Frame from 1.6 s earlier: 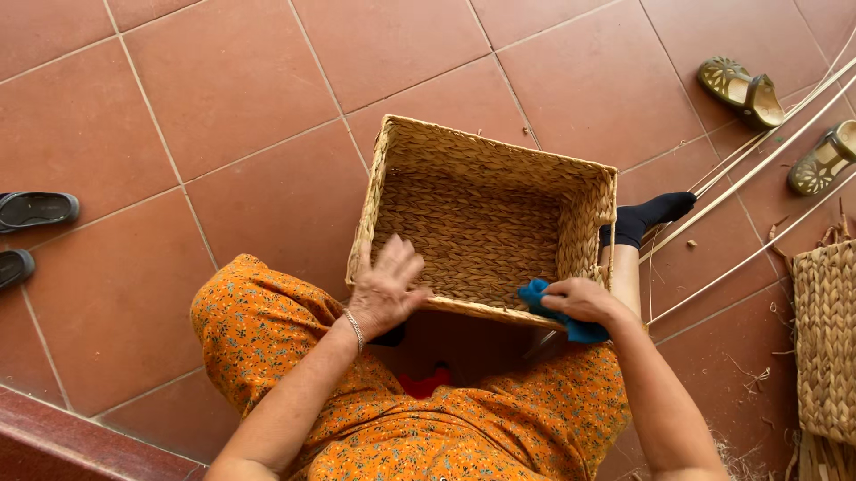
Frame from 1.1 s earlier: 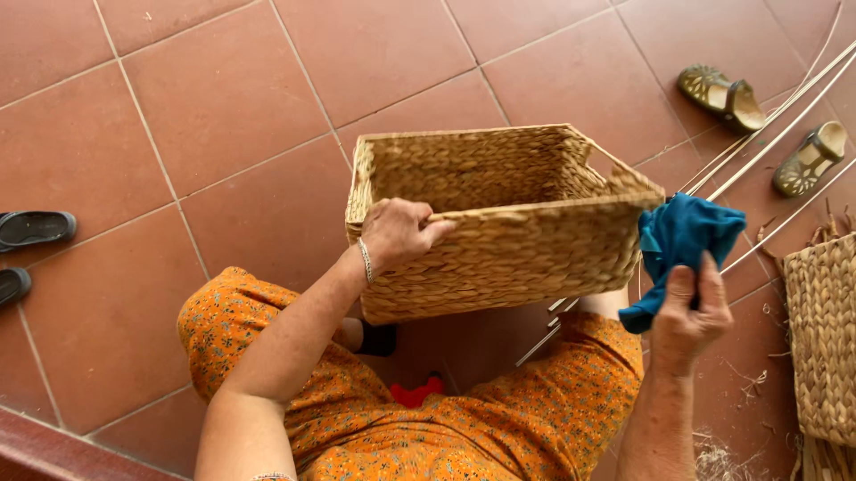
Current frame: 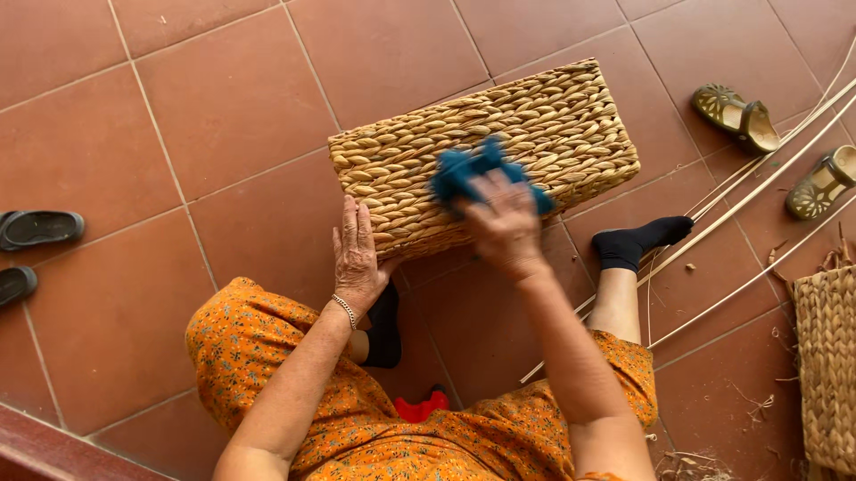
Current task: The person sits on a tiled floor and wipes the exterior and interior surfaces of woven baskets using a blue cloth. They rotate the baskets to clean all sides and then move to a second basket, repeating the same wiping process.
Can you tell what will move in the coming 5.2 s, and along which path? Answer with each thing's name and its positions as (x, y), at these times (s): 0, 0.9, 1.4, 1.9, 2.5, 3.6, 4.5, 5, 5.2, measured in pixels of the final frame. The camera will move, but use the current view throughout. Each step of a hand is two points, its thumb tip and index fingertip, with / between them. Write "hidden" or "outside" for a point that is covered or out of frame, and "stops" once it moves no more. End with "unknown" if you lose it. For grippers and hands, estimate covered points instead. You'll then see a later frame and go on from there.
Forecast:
rectangular woven basket: (481, 163) (485, 159) (481, 154) (485, 170) (488, 174) (488, 173) (477, 205) (470, 191) (475, 194)
blue cloth: (481, 179) (452, 141) (500, 140) (562, 157) (417, 219) (620, 199) (452, 206) (571, 184) (520, 199)
left hand: (401, 259)/(361, 206) (403, 252)/(348, 205) (404, 249)/(343, 201) (399, 256)/(349, 205) (406, 253)/(354, 203) (413, 262)/(389, 229) (376, 234)/(354, 214) (387, 239)/(362, 237) (386, 241)/(363, 238)
right hand: (474, 213)/(465, 203) (452, 170)/(441, 164) (479, 160)/(475, 162) (552, 192)/(542, 182) (417, 260)/(395, 247) (636, 186)/(637, 174) (450, 240)/(435, 231) (556, 207)/(556, 192) (510, 227)/(504, 216)

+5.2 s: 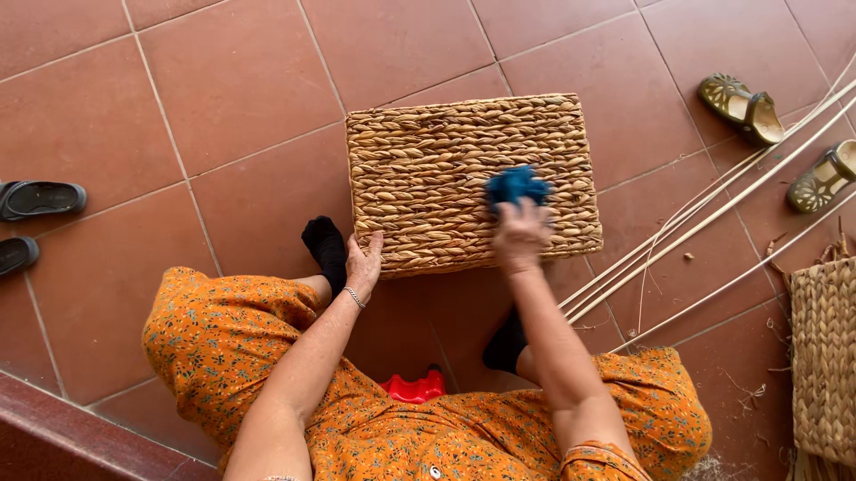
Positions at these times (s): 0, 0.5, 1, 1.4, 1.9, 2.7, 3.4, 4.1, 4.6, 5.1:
rectangular woven basket: (471, 184) (473, 183) (473, 184) (496, 207) (480, 185) (479, 177) (484, 171) stops
blue cloth: (516, 190) (505, 210) (604, 250) (670, 194) (408, 204) (423, 211) (607, 183) stops
left hand: (379, 233)/(357, 230) (379, 231)/(362, 229) (399, 262)/(373, 230) (386, 232)/(359, 213) (360, 181)/(311, 158) (359, 166)/(311, 142) (473, 168)/(478, 154) (491, 162)/(496, 137) (498, 141)/(490, 133) (495, 139)/(486, 106)
right hand: (505, 219)/(500, 208) (513, 239)/(501, 232) (614, 238)/(617, 226) (659, 196)/(676, 177) (416, 237)/(396, 224) (440, 239)/(426, 232) (582, 206)/(599, 184) stops

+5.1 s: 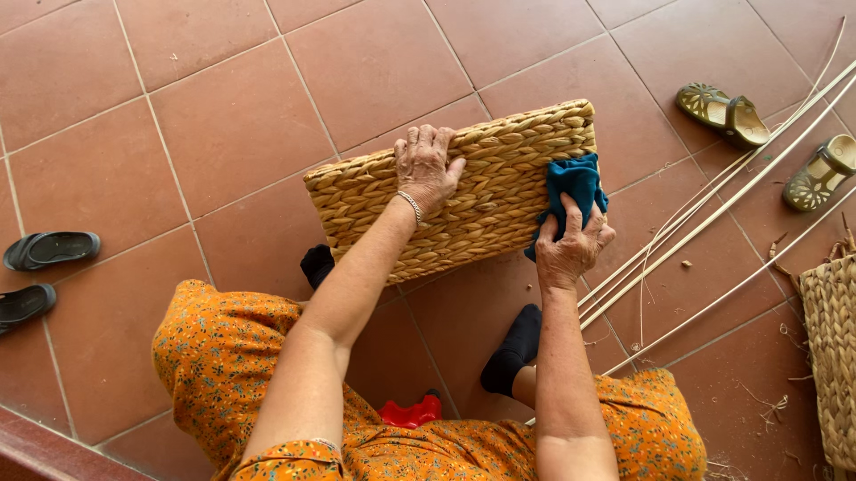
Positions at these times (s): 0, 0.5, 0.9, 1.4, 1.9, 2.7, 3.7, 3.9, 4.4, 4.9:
rectangular woven basket: (455, 190) (455, 180) (450, 166) (446, 169) (443, 169) (445, 165) (460, 202) (462, 218) (465, 213) (466, 231)
blue cloth: (572, 192) (558, 179) (392, 206) (415, 186) (589, 153) (593, 157) (566, 129) (582, 135) (450, 173) (640, 197)
left hand: (460, 161)/(449, 131) (371, 224)/(311, 201) (343, 209)/(307, 188) (326, 201)/(307, 181) (336, 197)/(309, 180) (367, 205)/(315, 183) (379, 261)/(325, 232) (385, 273)/(329, 236) (387, 274)/(333, 237) (302, 231)/(315, 232)
right hand: (553, 217)/(562, 195) (537, 206)/(533, 185) (423, 236)/(404, 231) (422, 217)/(410, 210) (576, 175)/(572, 157) (594, 177)/(589, 160) (559, 164)/(550, 150) (549, 166)/(546, 153) (456, 211)/(454, 206) (638, 202)/(645, 192)

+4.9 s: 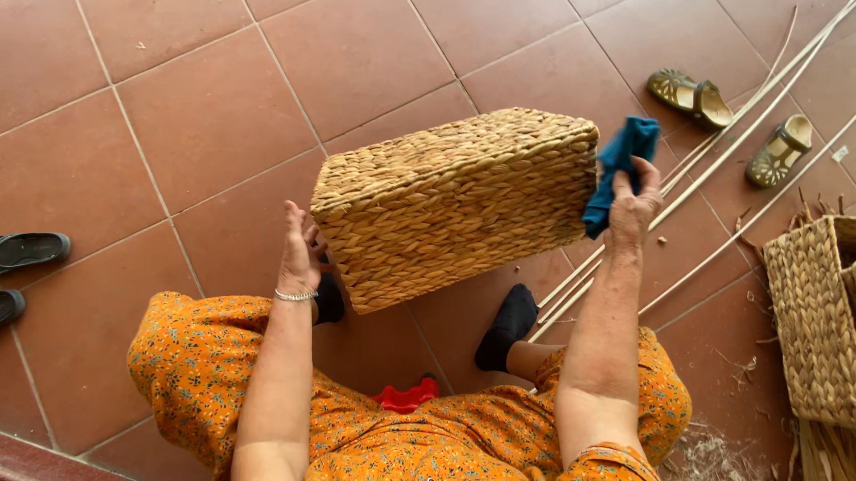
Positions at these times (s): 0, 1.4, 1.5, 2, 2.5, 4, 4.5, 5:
rectangular woven basket: (457, 207) (470, 191) (471, 192) (476, 191) (476, 202) (467, 197) (457, 205) (456, 207)
blue cloth: (621, 167) (437, 218) (502, 186) (384, 217) (558, 125) (488, 237) (601, 228) (600, 231)
left hand: (292, 212)/(303, 215) (371, 252)/(364, 252) (373, 253)/(366, 253) (374, 259)/(381, 250) (380, 259)/(370, 256) (368, 252)/(366, 249) (351, 199)/(335, 198) (351, 167)/(336, 160)
right hand: (620, 172)/(625, 162) (449, 245)/(442, 246) (507, 214)/(503, 216) (388, 247)/(381, 239) (544, 136)/(545, 133) (496, 263)/(494, 260) (597, 235)/(616, 233) (595, 238)/(622, 235)

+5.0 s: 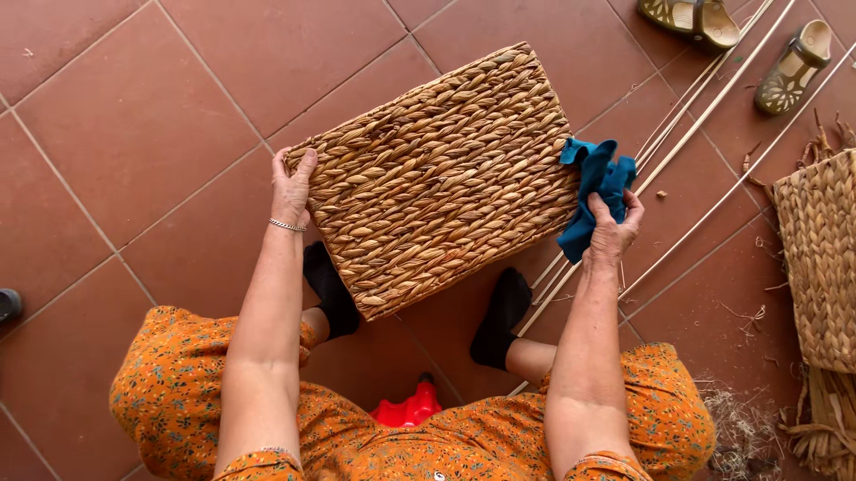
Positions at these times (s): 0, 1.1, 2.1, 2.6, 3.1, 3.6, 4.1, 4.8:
rectangular woven basket: (435, 180) (452, 173) (453, 164) (440, 181) (450, 175) (440, 185) (457, 173) (469, 185)
blue cloth: (597, 187) (542, 154) (378, 176) (599, 136) (360, 255) (571, 148) (358, 212) (378, 232)
left hand: (311, 151)/(295, 142) (369, 263)/(314, 215) (366, 270)/(323, 227) (367, 272)/(306, 228) (363, 277)/(300, 232) (371, 278)/(295, 234) (373, 280)/(310, 238) (379, 302)/(330, 267)
right hand: (591, 196)/(621, 189) (519, 176)/(529, 169) (377, 215)/(373, 204) (579, 168)/(581, 161) (380, 293)/(371, 288) (549, 182)/(553, 176) (404, 236)/(393, 233) (387, 276)/(376, 269)

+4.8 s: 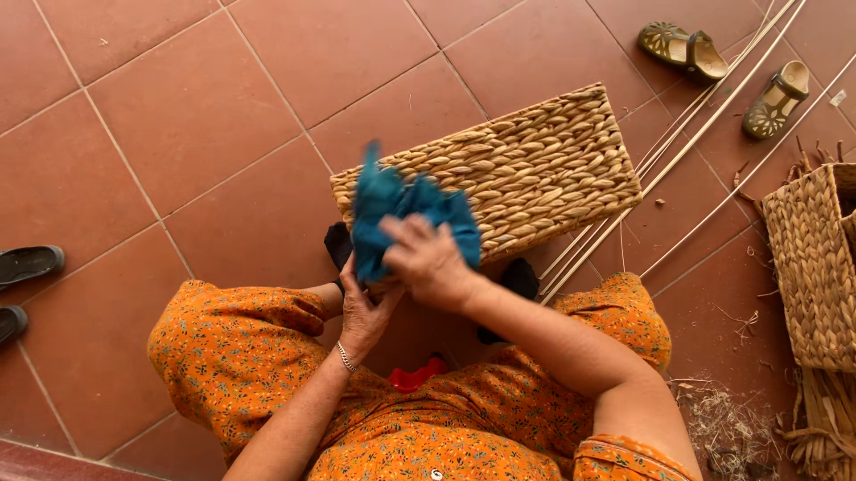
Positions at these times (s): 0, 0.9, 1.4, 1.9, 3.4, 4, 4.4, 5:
rectangular woven basket: (490, 180) (511, 227) (484, 174) (475, 168) (482, 162) (478, 159) (481, 159) (486, 163)
blue cloth: (408, 216) (662, 187) (639, 196) (499, 235) (481, 186) (372, 218) (357, 125) (373, 176)
left hand: (402, 285)/(357, 251) (373, 210)/(367, 201) (386, 241)/(380, 218) (385, 236)/(361, 223) (392, 266)/(392, 263) (421, 270)/(389, 233) (421, 266)/(383, 238) (424, 271)/(388, 240)
right hand: (413, 258)/(405, 250) (668, 162)/(669, 161) (663, 167)/(662, 165) (496, 246)/(491, 246) (472, 176)/(474, 167) (385, 244)/(381, 231) (360, 146)/(360, 137) (380, 201)/(378, 196)

